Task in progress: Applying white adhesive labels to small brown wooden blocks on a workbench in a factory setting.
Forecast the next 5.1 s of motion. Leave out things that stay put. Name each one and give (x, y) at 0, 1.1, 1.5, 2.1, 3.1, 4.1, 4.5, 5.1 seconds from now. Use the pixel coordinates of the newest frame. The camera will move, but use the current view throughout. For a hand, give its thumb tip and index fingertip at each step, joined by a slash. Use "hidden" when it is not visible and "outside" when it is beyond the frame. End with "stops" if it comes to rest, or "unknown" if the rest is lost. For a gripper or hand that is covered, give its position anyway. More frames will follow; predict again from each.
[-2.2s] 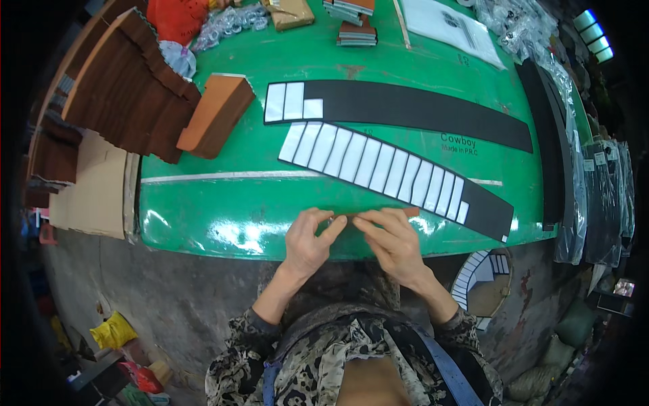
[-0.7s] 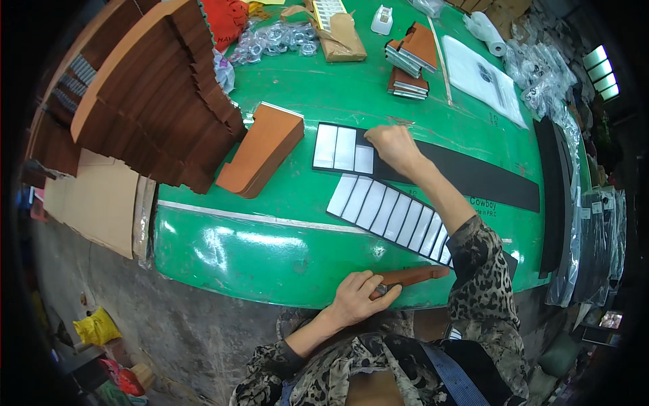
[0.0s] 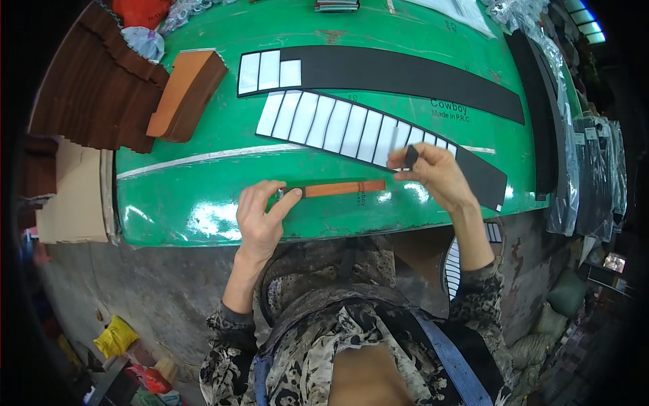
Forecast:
brown wooden block: (335, 189) (328, 194) (327, 194) (326, 196) (319, 193) (326, 182) (329, 191) (391, 92)
small black adhesive pad: (295, 192) (294, 202) (294, 203) (292, 203) (284, 196) (298, 187) (304, 196) (343, 115)
small black adhesive pad: (411, 156) (371, 189) (370, 189) (369, 189) (372, 188) (367, 185) (369, 188) (420, 43)
left hand: (289, 205)/(300, 192) (348, 210)/(356, 195) (350, 211)/(357, 195) (350, 210)/(357, 195) (331, 206)/(363, 189) (345, 203)/(366, 184) (347, 208)/(370, 192) (166, 171)/(148, 156)
right hand: (403, 160)/(391, 155) (386, 200)/(381, 183) (386, 199)/(380, 182) (384, 198)/(378, 181) (389, 202)/(382, 180) (378, 177)/(369, 168) (379, 187)/(372, 178) (434, 55)/(425, 42)

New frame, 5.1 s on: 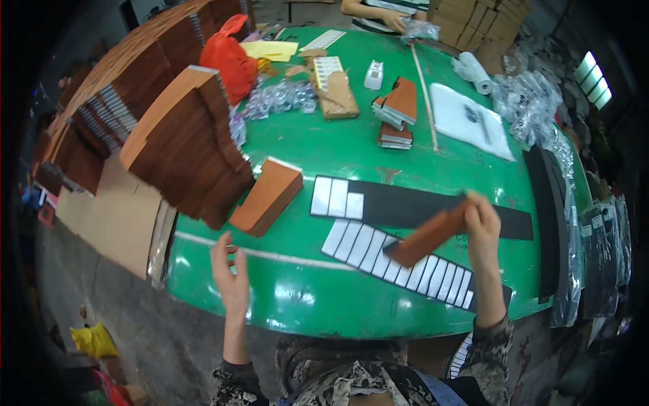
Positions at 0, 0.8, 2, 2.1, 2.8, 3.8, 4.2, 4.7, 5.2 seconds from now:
brown wooden block: (430, 235) (405, 96) (405, 96) (405, 96) (405, 96) hidden hidden hidden hidden
brown wooden block: (266, 193) (267, 194) (369, 305) (368, 305) (370, 305) (350, 319) stops
small black adhesive pad: hidden hidden (355, 185) (355, 184) (375, 175) (443, 308) (406, 306) (401, 323) (386, 327)
left hand: (242, 256)/(227, 236) (254, 242)/(231, 221) (336, 308)/(340, 296) (337, 309)/(340, 296) (341, 311)/(342, 294) (336, 294)/(329, 293) (329, 312)/(314, 285) (360, 331)/(370, 320) (368, 332)/(375, 324)
right hand: (464, 208)/(460, 195) (447, 71)/(447, 71) (361, 196)/(361, 184) (361, 195)/(362, 184) (378, 172)/(376, 178) (446, 316)/(432, 303) (410, 311)/(400, 302) (399, 330)/(398, 316) (392, 336)/(393, 324)

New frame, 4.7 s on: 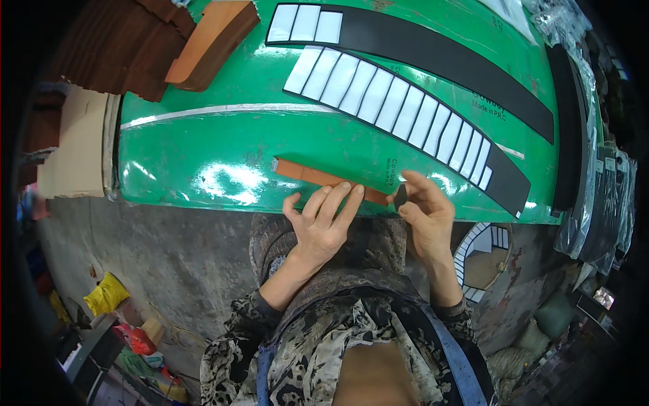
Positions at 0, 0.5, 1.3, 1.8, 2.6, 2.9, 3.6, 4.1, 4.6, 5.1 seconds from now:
brown wooden block: (330, 182) (330, 184) (330, 183) (330, 176) (329, 165) (329, 166) (329, 170) (321, 172) (316, 177) (310, 181)
small black adhesive pad: (401, 196) (379, 202) (377, 200) (380, 193) (377, 179) (377, 179) (378, 185) (366, 190) (361, 195) (354, 201)
left hand: (345, 206)/(357, 190) (355, 208)/(364, 196) (355, 209)/(366, 197) (347, 199)/(359, 188) (343, 189)/(368, 178) (345, 189)/(367, 178) (347, 192)/(366, 181) (343, 200)/(367, 192) (330, 200)/(354, 192) (327, 205)/(351, 200)
right hand: (398, 207)/(396, 185) (388, 216)/(389, 197) (390, 211)/(386, 193) (396, 208)/(411, 175) (375, 192)/(389, 173) (377, 189)/(389, 171) (377, 196)/(386, 176) (373, 197)/(376, 186) (390, 196)/(396, 185) (484, 171)/(489, 162)

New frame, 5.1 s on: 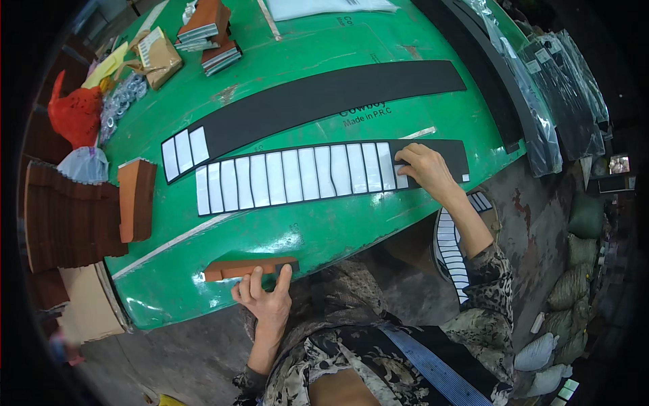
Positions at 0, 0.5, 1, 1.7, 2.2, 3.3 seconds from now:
brown wooden block: (249, 268) (252, 267) (257, 259) (256, 264) (256, 248) (247, 254)
small black adhesive pad: (292, 266) (295, 267) (299, 258) (292, 262) (283, 227) hidden
small black adhesive pad: (400, 153) (400, 149) (372, 189) (298, 245) (275, 271) (206, 283)
left hand: (274, 279)/(287, 267) (277, 277)/(290, 269) (280, 280)/(292, 261) (234, 274)/(217, 249) (240, 273)/(224, 260) (242, 273)/(224, 261)
right hand: (402, 170)/(401, 159) (407, 160)/(402, 150) (380, 187)/(376, 180) (312, 240)/(308, 224) (298, 273)/(290, 254) (240, 274)/(221, 266)

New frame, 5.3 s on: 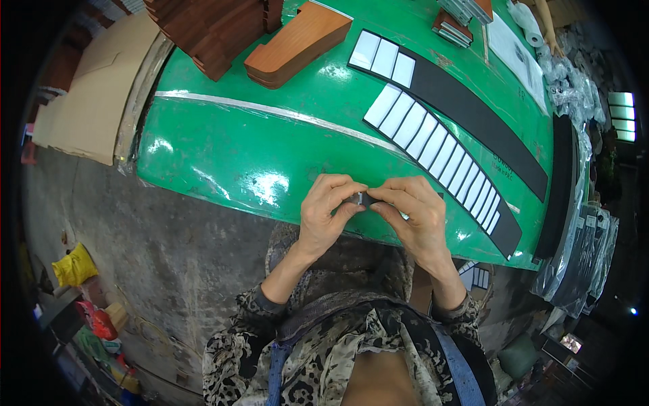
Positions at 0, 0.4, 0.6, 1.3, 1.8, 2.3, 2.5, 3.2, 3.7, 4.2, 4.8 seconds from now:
brown wooden block: (398, 199) (394, 195) (393, 193) (386, 194) (393, 194) (382, 193) (385, 195) (427, 168) (506, 27) outside outside
brown wooden block: (296, 41) (296, 41) (296, 41) (296, 41) (296, 41) (296, 41) (296, 41) (296, 41) (296, 41) (301, 39) (340, 78)
small black adhesive pad: hidden hidden hidden (430, 198) (432, 200) (438, 182) (440, 174) (448, 143) hidden hidden hidden
small black adhesive pad: (368, 200) (367, 193) (366, 190) hidden hidden hidden hidden (377, 153) hidden hidden hidden
left hand: (362, 207)/(361, 187) (360, 202)/(359, 182) (355, 194)/(358, 177) (358, 197)/(356, 185) (363, 195)/(360, 191) (359, 188)/(355, 188) (358, 191)/(354, 191) (367, 138)/(374, 135) (358, 68)/(351, 48) (284, 79)/(269, 49) (314, 107)/(305, 67)
right hand: (377, 208)/(375, 192) (399, 212)/(412, 176) (397, 213)/(403, 188) (382, 209)/(386, 188) (375, 195)/(378, 189) (415, 185)/(407, 175) (418, 190)/(416, 171) (454, 189)/(459, 168) (514, 39)/(517, 34) (494, 8)/(489, 10) (483, 141)/(478, 132)

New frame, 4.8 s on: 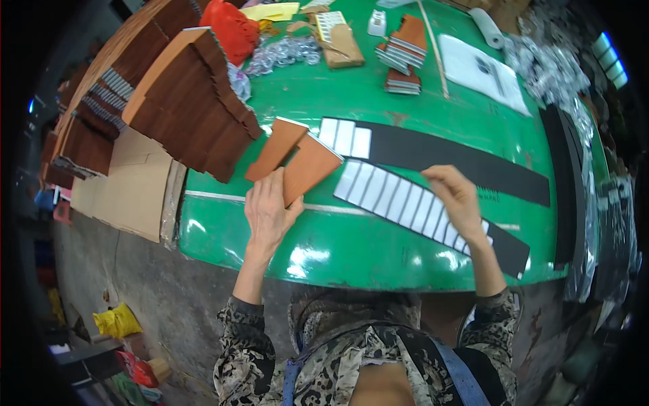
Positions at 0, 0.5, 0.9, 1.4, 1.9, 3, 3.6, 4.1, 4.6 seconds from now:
brown wooden block: (308, 167) (318, 202) (366, 266) (366, 265) (376, 265) (369, 268) (365, 260) (356, 268) (343, 277)
brown wooden block: hidden (332, 169) (318, 182) (262, 143) (275, 152) stops
small black adhesive pad: hidden hidden hidden hidden (490, 231) (454, 257) (426, 260) (409, 264) (414, 254)
left hand: (293, 195)/(278, 168) (315, 233)/(299, 206) (328, 238)/(320, 206) (258, 169)/(250, 147) (348, 281)/(350, 248) (348, 275)/(352, 260) (329, 266)/(333, 248) (376, 255)/(396, 257) (366, 264)/(379, 259)
right hand: (432, 183)/(424, 176) (419, 250)/(411, 245) (413, 259)/(406, 254) (435, 269)/(433, 262) (486, 240)/(492, 233) (456, 260)/(452, 253) (424, 263)/(417, 255) (409, 269)/(402, 260) (417, 257)/(411, 247)

